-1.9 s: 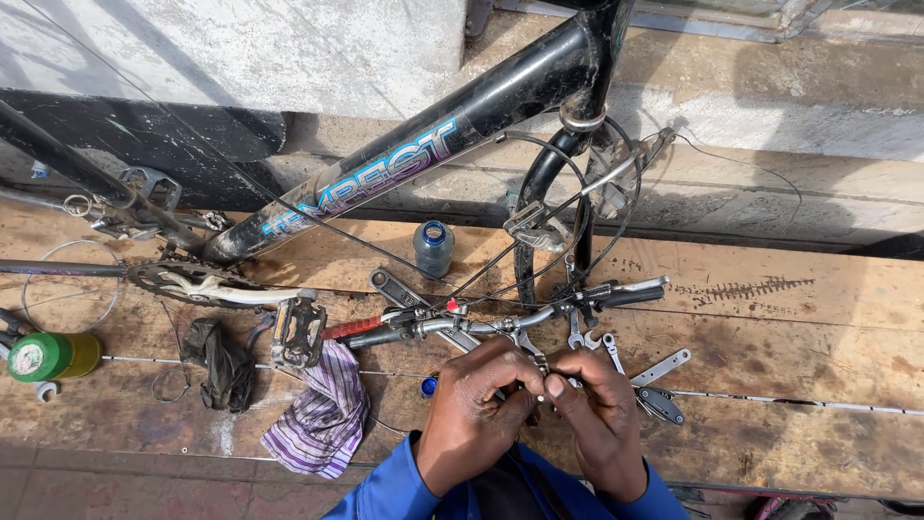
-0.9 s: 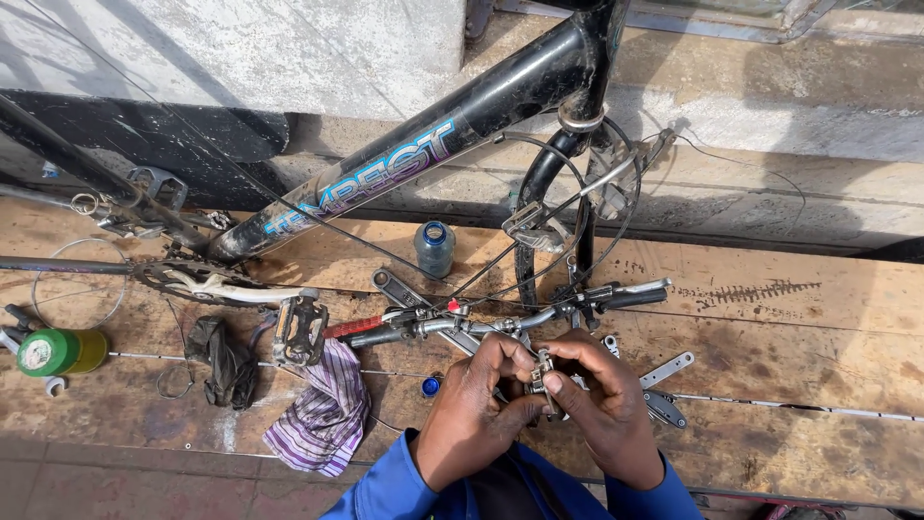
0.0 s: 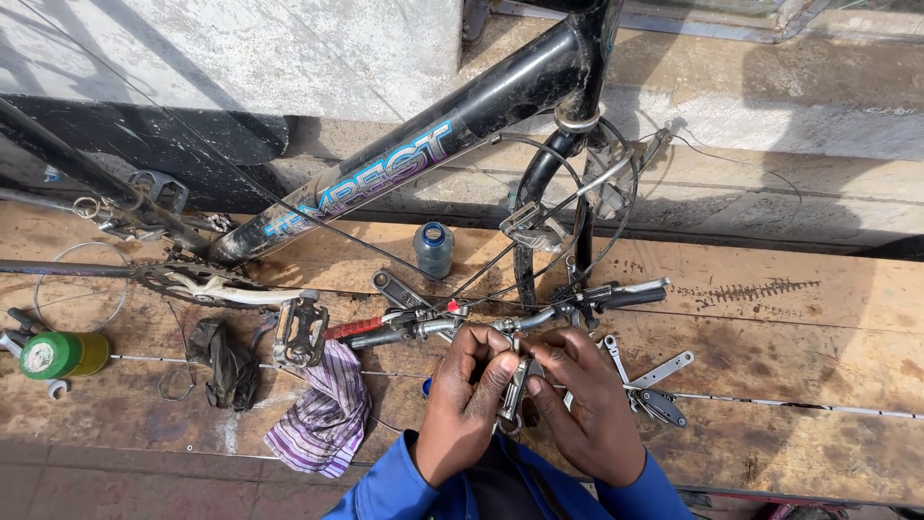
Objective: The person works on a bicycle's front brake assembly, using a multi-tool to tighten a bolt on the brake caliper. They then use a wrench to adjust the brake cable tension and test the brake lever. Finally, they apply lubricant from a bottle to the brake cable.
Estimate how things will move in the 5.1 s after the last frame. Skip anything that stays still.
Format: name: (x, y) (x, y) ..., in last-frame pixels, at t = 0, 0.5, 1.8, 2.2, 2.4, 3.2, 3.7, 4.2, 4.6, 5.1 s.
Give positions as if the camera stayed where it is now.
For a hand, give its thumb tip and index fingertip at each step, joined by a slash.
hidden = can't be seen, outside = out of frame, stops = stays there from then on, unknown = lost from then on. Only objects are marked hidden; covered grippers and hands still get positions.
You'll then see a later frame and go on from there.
folding metal multi-tool: (514, 390) (517, 384) (578, 298) (573, 288) (578, 285) (578, 285) (562, 266) (560, 260) (563, 266) (571, 272)
left hand: (510, 357)/(508, 356) (513, 353)/(520, 362) (512, 289)/(481, 255) (544, 231)/(508, 183) (547, 226)/(516, 185) (544, 229)/(513, 191) (543, 236)/(516, 192) (543, 234)/(518, 194) (544, 226)/(531, 201) (543, 242)/(505, 194)
right hand: (535, 378)/(522, 341) (492, 424)/(510, 350) (576, 272)/(555, 292) (566, 254)/(552, 284) (569, 255)/(555, 284) (574, 248)/(546, 269) (540, 261)/(533, 270) (553, 250)/(549, 264) (568, 243)/(564, 258) (551, 281)/(552, 297)

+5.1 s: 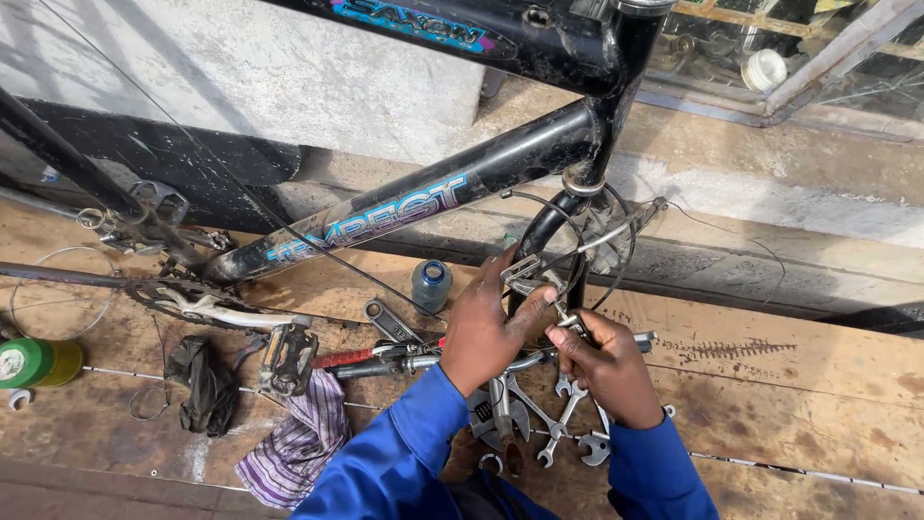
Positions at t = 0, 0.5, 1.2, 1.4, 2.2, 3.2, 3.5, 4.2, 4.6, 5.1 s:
folding metal multi-tool: (572, 324) (575, 326) (577, 338) (586, 335) (582, 339) (581, 340) (586, 331) (587, 332) (582, 335) (571, 326)
left hand: (550, 296)/(514, 244) (531, 336)/(525, 331) (564, 316)/(563, 319) (563, 326)/(565, 319) (565, 325)/(568, 330) (554, 323)/(558, 312) (550, 311)/(552, 312) (549, 300)/(548, 307) (550, 302)/(552, 317) (549, 316)/(549, 316)
right hand: (552, 331)/(552, 347) (563, 334)/(558, 311) (594, 340)/(583, 354) (584, 345)/(582, 337) (606, 344)/(565, 337) (580, 344)/(567, 328) (572, 341)/(584, 317) (567, 333)/(596, 296) (560, 324)/(569, 299) (562, 332)/(570, 304)

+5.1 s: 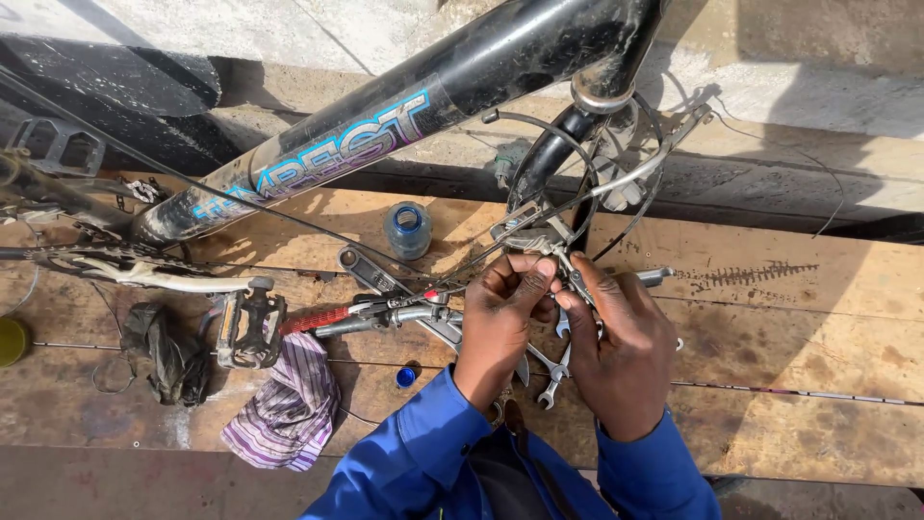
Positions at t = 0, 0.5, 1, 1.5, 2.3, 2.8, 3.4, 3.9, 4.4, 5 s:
folding metal multi-tool: (577, 283) (589, 286) (592, 287) (594, 297) (589, 301) (582, 294) (598, 299) (593, 303) (595, 311) (592, 301)
left hand: (551, 269)/(550, 267) (559, 259)/(568, 265) (571, 270)/(576, 268) (564, 275)/(568, 264) (557, 273)/(565, 280) (571, 272)/(575, 296) (575, 289)/(576, 266) (580, 288)/(589, 269) (536, 297)/(559, 277) (434, 368)/(442, 355)
right hand: (568, 295)/(577, 258) (593, 294)/(586, 269) (624, 294)/(590, 257) (576, 300)/(579, 284) (593, 302)/(577, 269) (581, 304)/(577, 272) (580, 315)/(601, 284) (621, 330)/(601, 291) (605, 355)/(650, 291) (618, 396)/(614, 386)

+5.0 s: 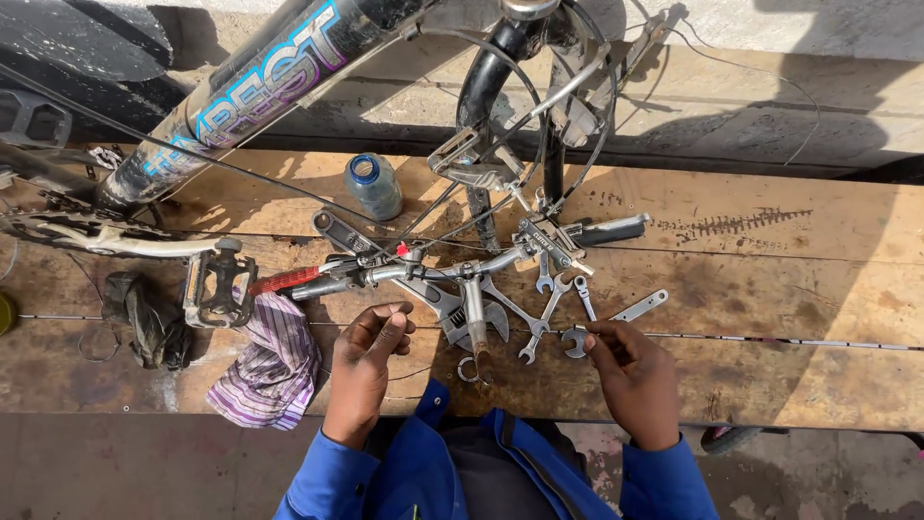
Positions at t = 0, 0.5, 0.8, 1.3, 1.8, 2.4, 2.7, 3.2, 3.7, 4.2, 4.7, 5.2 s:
plastic bottle of dark liquid: (374, 186) (374, 186) (374, 186) (365, 189) (292, 194) (334, 308) (335, 322) (327, 339) (331, 349) (346, 374) (543, 374) (754, 305)
blue bottle cap: (381, 334) (381, 334) (374, 319) (360, 287) (333, 292) (268, 304) (284, 336) (279, 366) (301, 365) (352, 373) (601, 375) (847, 294)
left hand: (399, 318)/(410, 307) (336, 344)/(348, 350) (306, 311)/(305, 301) (353, 215)/(320, 143) (271, 211)/(222, 175) (305, 366)/(279, 256) (303, 382)/(277, 268) (290, 396)/(261, 300) (299, 410)/(286, 310) (316, 443)/(309, 351) (544, 441)/(568, 335) (813, 353)/(812, 262)
right hand: (588, 341)/(586, 332) (390, 381)/(390, 377) (358, 346)/(364, 317) (335, 295)/(347, 272) (309, 235)/(343, 167) (253, 331)/(273, 303) (281, 369)/(275, 301) (246, 401)/(358, 429) (288, 389)/(316, 338) (332, 387)/(385, 406) (581, 381)/(600, 369) (831, 309)/(824, 280)

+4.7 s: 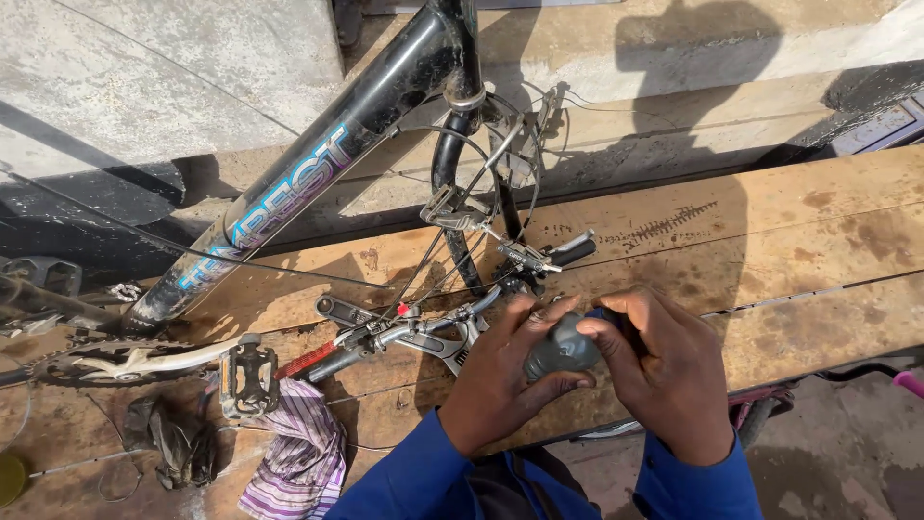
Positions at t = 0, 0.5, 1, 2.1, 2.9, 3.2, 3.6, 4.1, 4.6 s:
plastic bottle of dark liquid: (564, 347) (683, 254) (711, 191) (690, 185) stops
blue bottle cap: (603, 316) (730, 217) (738, 158) (730, 157) stops
purple striped cloth: (297, 455) (297, 455) (297, 455) (370, 436) (345, 446) (372, 388) (395, 316) (420, 301) (434, 352)
left hand: (584, 383)/(571, 300) (734, 258)/(710, 205) (717, 194)/(731, 135) (385, 416)/(364, 395) (350, 454)/(319, 443) (329, 416)/(322, 428) (356, 316)/(393, 304) (395, 305)/(371, 296) (393, 320)/(385, 312)
right hand: (591, 326)/(602, 316) (730, 226)/(720, 212) (729, 161)/(746, 158) (687, 283)/(686, 270) (343, 407)/(345, 396) (369, 388)/(360, 333) (425, 407)/(375, 328) (415, 337)/(419, 325) (465, 336)/(460, 331)

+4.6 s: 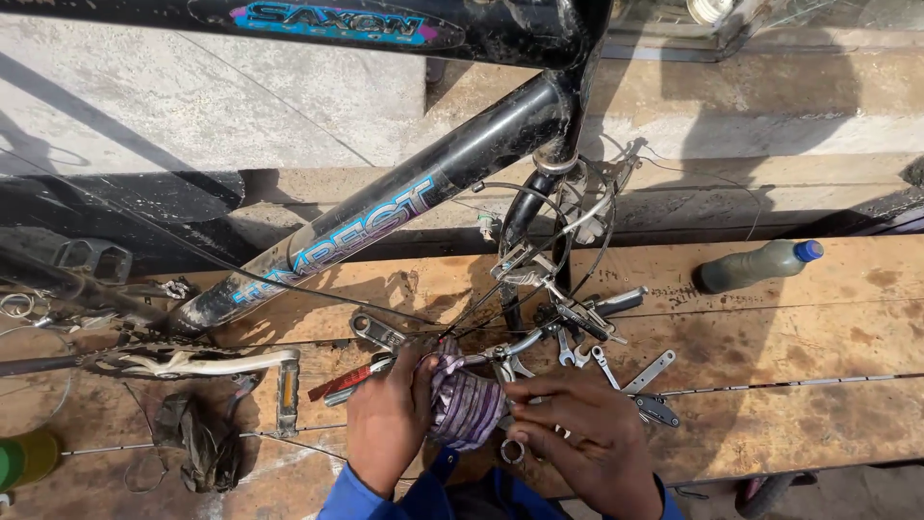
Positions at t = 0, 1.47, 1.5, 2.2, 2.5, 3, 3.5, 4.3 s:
folding metal multi-tool: (585, 318) (593, 324) (589, 327) (579, 318) (589, 323) (590, 320) (591, 323) (607, 317)
purple striped cloth: (462, 400) (399, 404) stops
left hand: (429, 364)/(421, 352) (552, 306)/(567, 305) (553, 305)/(567, 308) (551, 289)/(556, 301) (550, 294)/(561, 302) (549, 297)/(554, 295) (549, 294)/(549, 297) (602, 317)/(586, 333)
right hand: (515, 422)/(509, 413) (577, 333)/(581, 311) (576, 333)/(581, 312) (580, 332)/(578, 299) (579, 334)/(583, 307) (581, 331)/(612, 285) (581, 332)/(592, 305) (622, 320)/(624, 317)

